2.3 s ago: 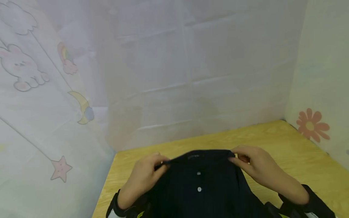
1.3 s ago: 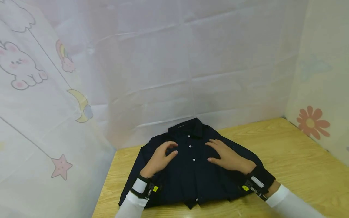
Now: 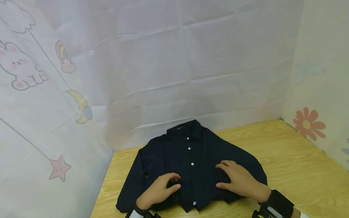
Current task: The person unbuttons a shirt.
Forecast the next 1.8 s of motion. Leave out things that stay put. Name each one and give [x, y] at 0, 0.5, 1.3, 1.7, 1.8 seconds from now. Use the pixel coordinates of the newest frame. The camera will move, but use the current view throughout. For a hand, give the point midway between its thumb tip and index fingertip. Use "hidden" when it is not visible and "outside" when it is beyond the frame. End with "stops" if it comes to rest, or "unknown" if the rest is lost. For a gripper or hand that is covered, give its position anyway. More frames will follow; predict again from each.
left hand: [185, 184] [188, 189] stops
right hand: [220, 180] [241, 174] [265, 137] [271, 157] [270, 163]

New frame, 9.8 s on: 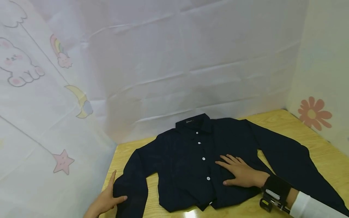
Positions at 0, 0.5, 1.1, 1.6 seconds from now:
left hand: [124, 185] [140, 172] [187, 191] [181, 173]
right hand: [222, 173] [222, 172] [230, 187] [226, 170]

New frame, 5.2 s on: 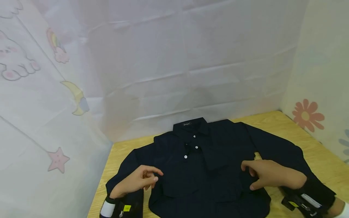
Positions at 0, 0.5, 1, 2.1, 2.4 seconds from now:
left hand: [165, 179] [190, 193] unknown
right hand: [251, 183] [236, 194] [237, 208] [238, 178] [234, 139]

